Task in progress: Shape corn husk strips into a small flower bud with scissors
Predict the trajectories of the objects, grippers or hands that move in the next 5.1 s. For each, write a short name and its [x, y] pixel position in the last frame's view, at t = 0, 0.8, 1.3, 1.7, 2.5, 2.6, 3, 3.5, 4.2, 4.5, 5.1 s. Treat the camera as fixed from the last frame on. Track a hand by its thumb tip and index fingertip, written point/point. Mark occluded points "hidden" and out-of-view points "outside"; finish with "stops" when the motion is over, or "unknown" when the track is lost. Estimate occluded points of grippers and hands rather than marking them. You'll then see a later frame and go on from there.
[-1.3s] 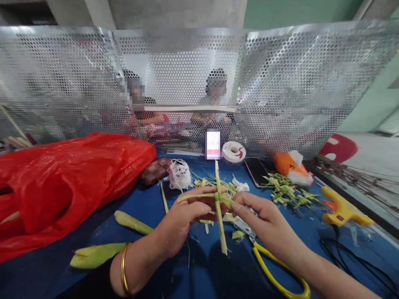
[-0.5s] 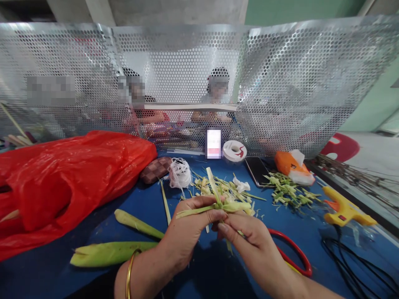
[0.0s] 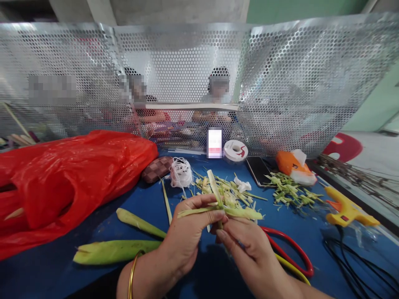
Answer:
woven corn husk flower bud: [220, 208] [213, 197] [216, 205] [214, 199] [224, 213] [224, 214] [224, 213] [224, 214] [226, 216] [224, 210] [222, 213]
left hand: [227, 214]/[219, 200] [217, 196]/[215, 191] [225, 205]/[223, 202] [220, 199]/[217, 196] [224, 210]/[225, 209] [224, 212]/[222, 214] [223, 213]/[222, 206] [227, 215]/[225, 215] [232, 223]/[228, 219] [228, 216]/[218, 217] [224, 212]/[220, 212]
right hand: [220, 230]/[227, 253] [224, 237]/[227, 245] [225, 225]/[232, 242] [234, 220]/[232, 232] [229, 216]/[228, 235] [229, 215]/[232, 235] [231, 216]/[236, 239] [229, 215]/[233, 231] [229, 215]/[238, 231] [224, 215]/[227, 212] [232, 216]/[222, 220]

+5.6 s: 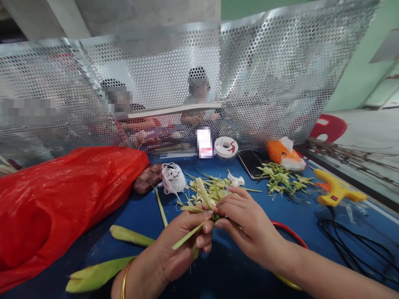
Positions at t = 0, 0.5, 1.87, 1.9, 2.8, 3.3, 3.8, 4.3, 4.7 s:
woven corn husk flower bud: [214, 216] [213, 208] [225, 237] [226, 237] [223, 235] [207, 202] [212, 212] [203, 203] [203, 206]
left hand: [217, 214]/[212, 216] [213, 206]/[215, 202] [237, 246]/[234, 254] [239, 244]/[237, 254] [234, 236]/[230, 251] [214, 207]/[218, 195] [217, 219]/[225, 208] [211, 208]/[213, 193] [210, 205]/[211, 199]
right hand: [217, 217]/[218, 223] [221, 206]/[216, 210] [217, 222]/[222, 229] [218, 220]/[224, 229] [224, 219]/[216, 226] [207, 230]/[203, 226] [208, 237]/[213, 239] [203, 241]/[207, 244] [213, 219]/[225, 234]

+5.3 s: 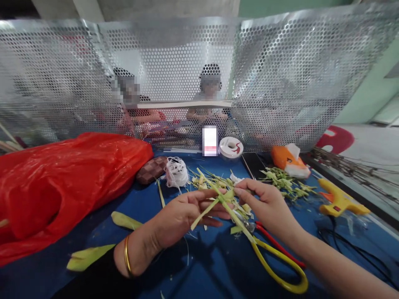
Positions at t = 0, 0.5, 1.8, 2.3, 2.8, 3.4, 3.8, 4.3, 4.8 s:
woven corn husk flower bud: [223, 199] [220, 208] [211, 213] [215, 222] [212, 212] [211, 207] [214, 209] stops
left hand: [208, 220]/[226, 195] [221, 209]/[222, 208] [217, 201]/[215, 218] [226, 223]/[225, 237] [219, 212]/[224, 205] [218, 204]/[220, 206] [225, 207]/[227, 210] [225, 208]/[223, 205] [225, 210]/[223, 203]
right hand: [236, 189]/[237, 199] [232, 196]/[233, 207] [219, 246]/[208, 245] [217, 228]/[212, 232] [226, 231]/[212, 227] [221, 234]/[208, 223] [231, 231]/[214, 222] [222, 231]/[213, 225] [216, 243]/[205, 228]

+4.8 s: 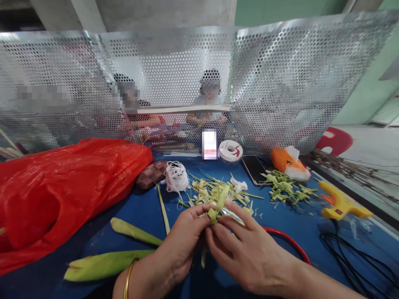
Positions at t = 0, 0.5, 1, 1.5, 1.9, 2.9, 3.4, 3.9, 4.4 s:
woven corn husk flower bud: [213, 216] [213, 213] [215, 216] [217, 216] [216, 215] [218, 215] [217, 217] [219, 209] [221, 213]
left hand: [225, 215]/[223, 209] [224, 219]/[221, 209] [224, 221]/[222, 213] [225, 211]/[225, 214] [224, 212]/[222, 214] [224, 212]/[226, 217] [224, 214]/[222, 213] [224, 218]/[223, 204] [226, 219]/[227, 208]
right hand: [217, 250]/[206, 234] [215, 245]/[205, 232] [219, 239]/[208, 236] [225, 211]/[227, 219] [230, 208]/[235, 206] [227, 212]/[227, 219] [222, 214]/[231, 219] [223, 211]/[229, 220] [227, 204]/[232, 214]

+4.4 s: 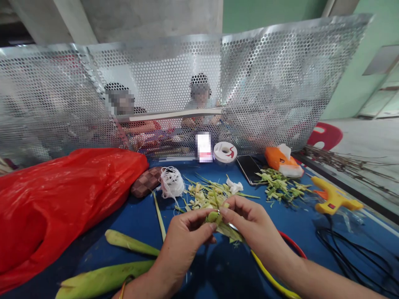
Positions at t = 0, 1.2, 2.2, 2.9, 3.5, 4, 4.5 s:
left hand: [220, 223]/[221, 212] [211, 221]/[212, 218] [214, 221]/[209, 214] [217, 221]/[212, 217] [221, 230]/[215, 230] [212, 217]/[208, 215] [215, 223]/[211, 217]
right hand: [220, 208]/[226, 217] [224, 217]/[220, 224] [222, 224]/[232, 230] [223, 219]/[231, 232] [218, 219]/[227, 230] [220, 217]/[224, 221] [218, 217]/[225, 211]

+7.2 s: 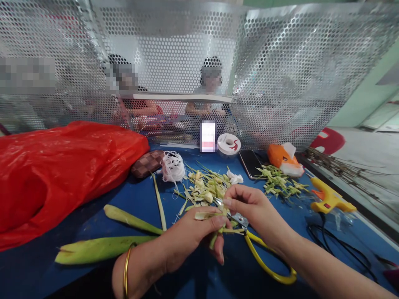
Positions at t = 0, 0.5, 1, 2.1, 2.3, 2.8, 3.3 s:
woven corn husk flower bud: [221, 218] [201, 193] [210, 198] [211, 200] stops
left hand: [229, 216]/[232, 230] [205, 184]/[208, 189] [223, 203]/[221, 196] [221, 207]/[218, 202] [223, 206]/[220, 202] [216, 199]/[216, 203] [224, 206]/[223, 219]
right hand: [222, 201]/[228, 207] [220, 196]/[223, 210] [211, 210]/[211, 228] [225, 207]/[228, 210] [216, 210]/[221, 228] [216, 225]/[227, 242] [221, 195]/[228, 213]

